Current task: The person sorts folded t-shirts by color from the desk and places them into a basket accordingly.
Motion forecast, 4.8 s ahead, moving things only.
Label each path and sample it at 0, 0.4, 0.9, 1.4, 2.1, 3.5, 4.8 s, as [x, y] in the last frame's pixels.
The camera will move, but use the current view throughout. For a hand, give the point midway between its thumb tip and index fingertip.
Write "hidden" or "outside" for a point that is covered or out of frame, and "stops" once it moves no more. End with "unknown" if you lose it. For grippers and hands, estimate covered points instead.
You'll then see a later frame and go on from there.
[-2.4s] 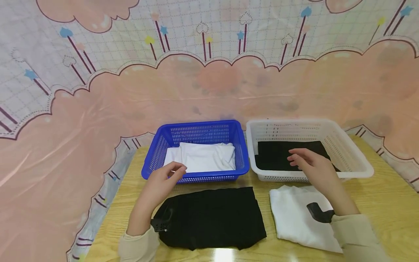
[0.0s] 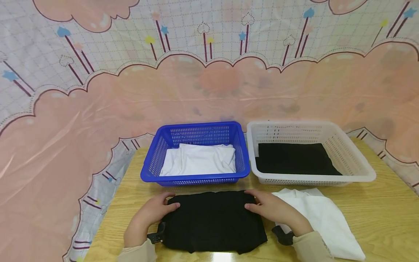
folded black t-shirt: [213, 221] [213, 221] [212, 220] [213, 225] [213, 223] [222, 200] [251, 181]
left hand: [174, 199] [176, 198] [182, 195] [184, 195] [184, 189] [182, 179] [205, 176]
right hand: [240, 198] [236, 203] [231, 204] [228, 207] [232, 205] [255, 185] [286, 161]

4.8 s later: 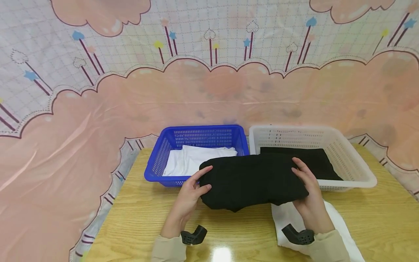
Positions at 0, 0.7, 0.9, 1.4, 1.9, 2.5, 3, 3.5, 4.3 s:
folded black t-shirt: [253, 181] [258, 173] [260, 171] [268, 166] [281, 161] [294, 155] [300, 156] [301, 159] [302, 162]
left hand: [208, 175] [215, 167] [218, 165] [226, 158] [238, 152] [253, 146] [263, 149] [266, 153] [265, 161]
right hand: [288, 162] [296, 155] [296, 154] [303, 150] [315, 145] [321, 140] [324, 141] [326, 146] [324, 150]

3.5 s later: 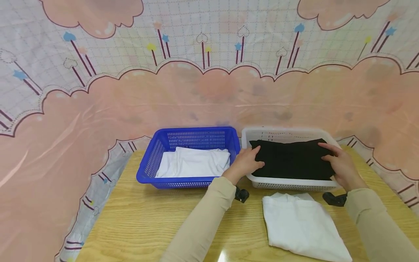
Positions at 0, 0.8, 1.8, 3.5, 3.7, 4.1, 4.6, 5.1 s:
folded white t-shirt: [302, 226] [302, 226] [302, 226] [302, 226] [302, 226] [302, 226] [291, 225] [284, 223]
left hand: [257, 154] [257, 162] [260, 163] [246, 196] [246, 196] [252, 201] [257, 202] [257, 200]
right hand: [316, 147] [313, 152] [319, 151] [316, 189] [316, 190] [311, 193] [300, 192] [290, 194]

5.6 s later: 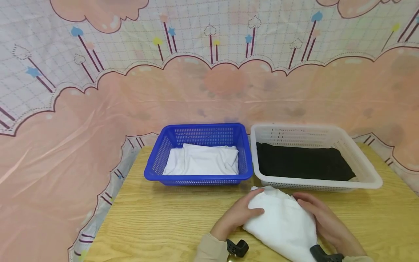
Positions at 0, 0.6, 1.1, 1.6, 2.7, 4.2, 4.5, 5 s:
folded white t-shirt: [283, 222] [277, 222] [274, 221] [274, 221] [274, 216] [241, 180] [230, 175] [217, 167]
left hand: [260, 199] [253, 197] [251, 196] [249, 197] [245, 204] [210, 166] [197, 163] [186, 158]
right hand: [291, 198] [289, 201] [285, 205] [284, 208] [290, 201] [266, 173] [254, 173] [236, 167]

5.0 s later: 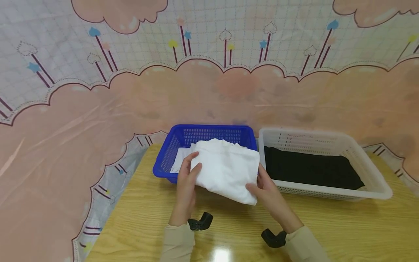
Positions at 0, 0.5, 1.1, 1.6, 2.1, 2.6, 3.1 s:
folded white t-shirt: [226, 170] [221, 164] [214, 155] [211, 151] [206, 155] [206, 160] hidden
left hand: [196, 159] [193, 161] [189, 154] [188, 149] stops
right hand: [245, 170] [238, 165] [232, 154] [228, 149] [220, 156] [216, 161] unknown

